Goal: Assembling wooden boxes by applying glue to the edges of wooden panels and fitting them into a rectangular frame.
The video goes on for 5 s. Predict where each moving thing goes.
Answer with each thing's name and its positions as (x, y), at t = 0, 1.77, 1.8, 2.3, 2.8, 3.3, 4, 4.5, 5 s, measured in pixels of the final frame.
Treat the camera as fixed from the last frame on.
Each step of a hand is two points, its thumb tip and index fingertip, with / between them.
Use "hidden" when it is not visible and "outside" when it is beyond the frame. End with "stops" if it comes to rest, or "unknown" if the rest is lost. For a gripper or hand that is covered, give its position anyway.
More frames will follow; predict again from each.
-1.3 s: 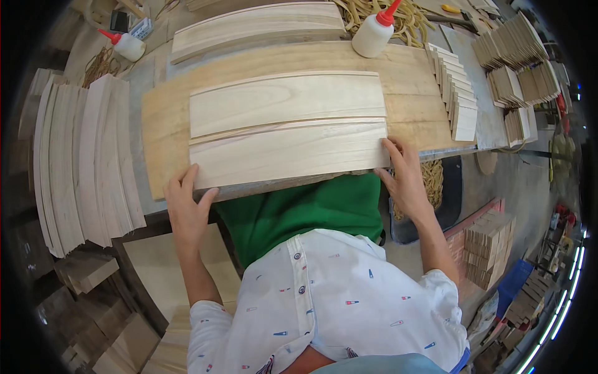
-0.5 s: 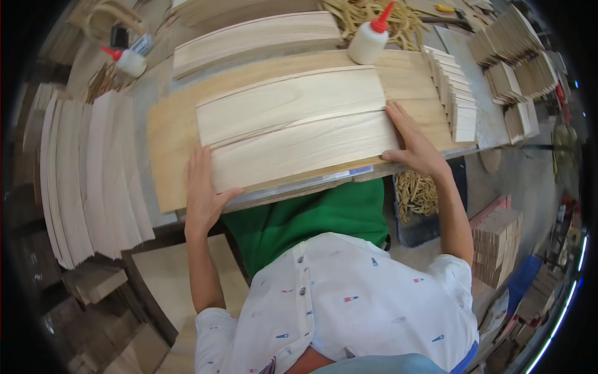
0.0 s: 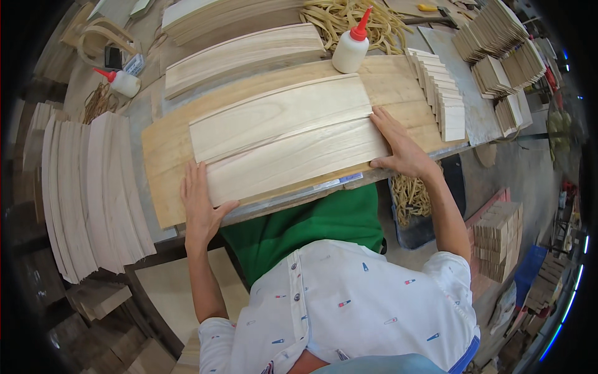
white glue bottle with red nozzle: (351, 50) (300, 85) (292, 84) (218, 79) (207, 85) (220, 79) (377, 58) (414, 58) (295, 96)
left hand: (235, 203)/(201, 164) (262, 194)/(243, 143) (254, 198)/(237, 147) (256, 201)/(236, 148) (256, 201)/(237, 149) (255, 200)/(237, 148) (247, 203)/(234, 150) (246, 205)/(230, 149) (228, 194)/(196, 146)
right hand: (374, 163)/(374, 111) (328, 84)/(316, 67) (319, 80)/(310, 63) (227, 76)/(236, 53) (212, 87)/(224, 62) (225, 84)/(235, 58) (380, 62)/(389, 40) (420, 57)/(423, 46) (314, 94)/(312, 70)

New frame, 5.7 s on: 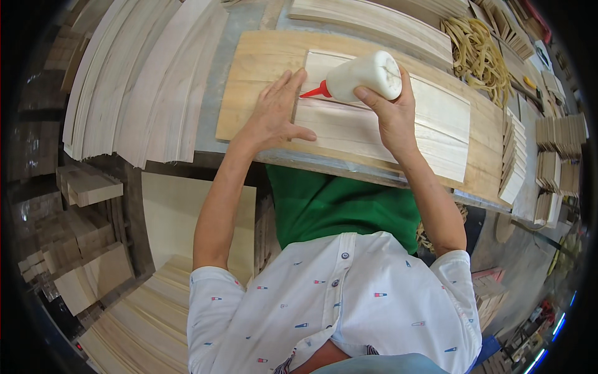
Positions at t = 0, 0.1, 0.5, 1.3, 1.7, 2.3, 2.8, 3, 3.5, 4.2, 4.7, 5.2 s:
white glue bottle with red nozzle: (360, 79) (361, 79) (442, 111) (515, 156) (508, 153) (500, 134) (498, 154) (498, 163) (495, 180) (488, 211) (495, 214) (413, 77)
left hand: (312, 138)/(303, 72) (311, 137)/(303, 73) (306, 136)/(302, 73) (303, 139)/(304, 75) (371, 165)/(397, 112) stops
right hand: (357, 88)/(375, 61) (359, 89)/(377, 63) (441, 121)/(459, 97) (521, 163)/(524, 148) (516, 159)/(513, 150) (507, 138)/(507, 135) (503, 160)/(508, 156) (502, 168)/(506, 164) (500, 186)/(505, 179) (491, 219)/(498, 211) (501, 224)/(503, 208) (428, 86)/(421, 55)

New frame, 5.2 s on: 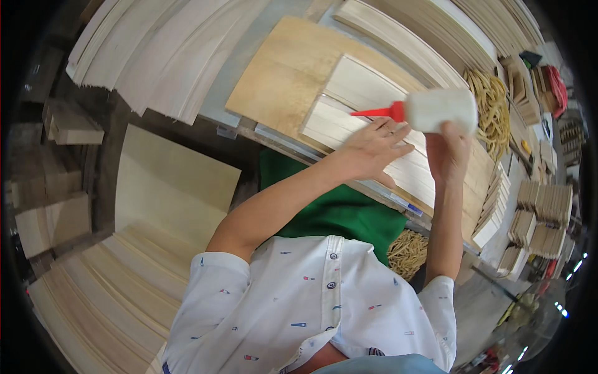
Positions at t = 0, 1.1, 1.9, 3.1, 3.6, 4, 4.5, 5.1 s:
white glue bottle with red nozzle: (435, 111) (363, 67) (386, 40) (414, 50) (504, 136) (480, 151) (491, 155) (491, 155)
left hand: (391, 186)/(411, 147) (396, 181)/(413, 146) (395, 184)/(412, 147) (394, 186)/(412, 147) (388, 184)/(409, 147) (386, 184)/(409, 145) (324, 85)/(322, 46) (187, 16)/(179, 6)
right hand: (447, 124)/(447, 95) (369, 76)/(376, 46) (394, 43)/(400, 24) (426, 48)/(422, 38) (515, 127)/(502, 117) (484, 156)/(486, 145) (457, 173)/(463, 157) (454, 195)/(458, 181)

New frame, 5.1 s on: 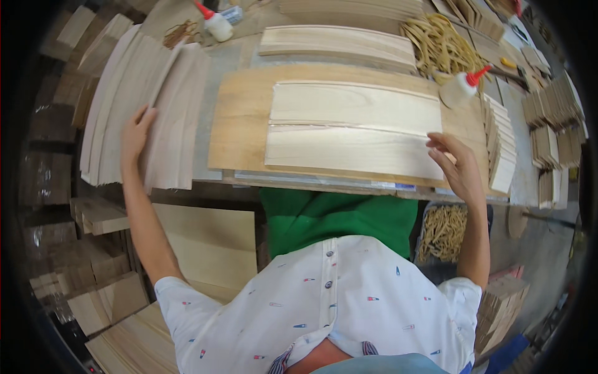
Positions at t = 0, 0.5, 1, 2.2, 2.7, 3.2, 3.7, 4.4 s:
long thin wooden board: (157, 103) (337, 113) (362, 118) (387, 122) (366, 122) stops
small square wooden end piece: (502, 177) (502, 177) (502, 177) hidden (504, 173) (500, 175) (460, 155) (462, 156)
left hand: (152, 113)/(144, 106) (309, 115)/(312, 107) (357, 118)/(356, 108) (361, 118)/(371, 112) (354, 119)/(363, 108) (355, 118)/(365, 107) (355, 118)/(365, 108) (356, 126)/(370, 100)
right hand: (433, 153)/(432, 137) (444, 135)/(447, 109) (453, 132)/(452, 124) (460, 138)/(459, 129) (494, 174)/(512, 175) (503, 188)/(507, 180) (462, 167)/(471, 156) (502, 159)/(519, 161)

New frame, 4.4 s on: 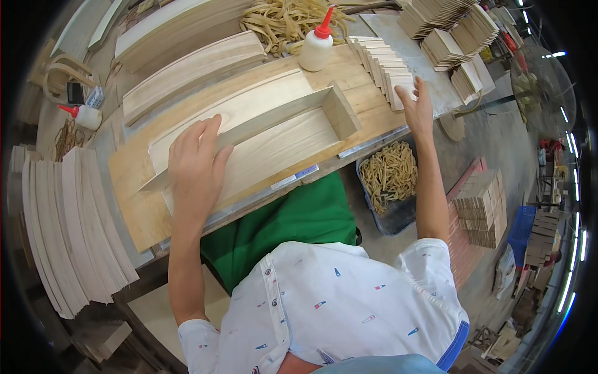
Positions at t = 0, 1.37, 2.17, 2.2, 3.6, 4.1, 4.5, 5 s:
long grooved wooden panel: (234, 108) (234, 108) (234, 108) (234, 108) (234, 108) (234, 110) (211, 101) (166, 92)
small square wooden end piece: (402, 93) (149, 220) (152, 210) stops
left hand: (223, 149)/(219, 119) (157, 229)/(147, 219) (159, 216)/(149, 205) (160, 216)/(150, 204) (141, 198)/(112, 170) (199, 143)/(192, 114) (163, 110)/(165, 100) (110, 113)/(118, 80)
right hand: (397, 86)/(418, 78) (359, 111)/(359, 89) (357, 110)/(355, 92) (356, 110)/(355, 92) (367, 108)/(364, 90) (411, 121)/(408, 104) (413, 115)/(406, 97) (246, 193)/(194, 101)

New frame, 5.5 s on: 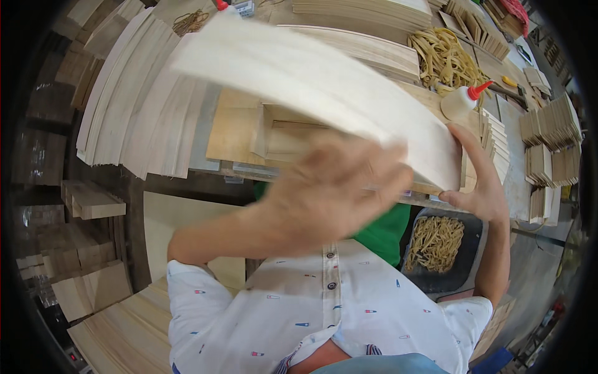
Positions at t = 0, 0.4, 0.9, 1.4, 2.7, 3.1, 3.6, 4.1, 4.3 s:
long grooved wooden panel: (332, 86) (389, 140) (400, 142) (394, 144) (355, 137) (384, 144) (375, 147) (365, 164) (366, 161)
left hand: (360, 206)/(393, 178) (317, 172)/(351, 117) (344, 165)/(378, 118) (345, 167)/(380, 122) (257, 159)/(273, 97) (237, 127)/(241, 104) (236, 124)/(246, 123) (237, 145)/(249, 141) (236, 140)/(250, 134)
right hand: (442, 197)/(451, 124) (456, 212)/(480, 134) (454, 199)/(473, 135) (450, 198)/(464, 134) (457, 201)/(466, 140) (480, 161)/(469, 147) (464, 155)/(448, 156) (460, 174)/(445, 168) (463, 171)/(447, 162)

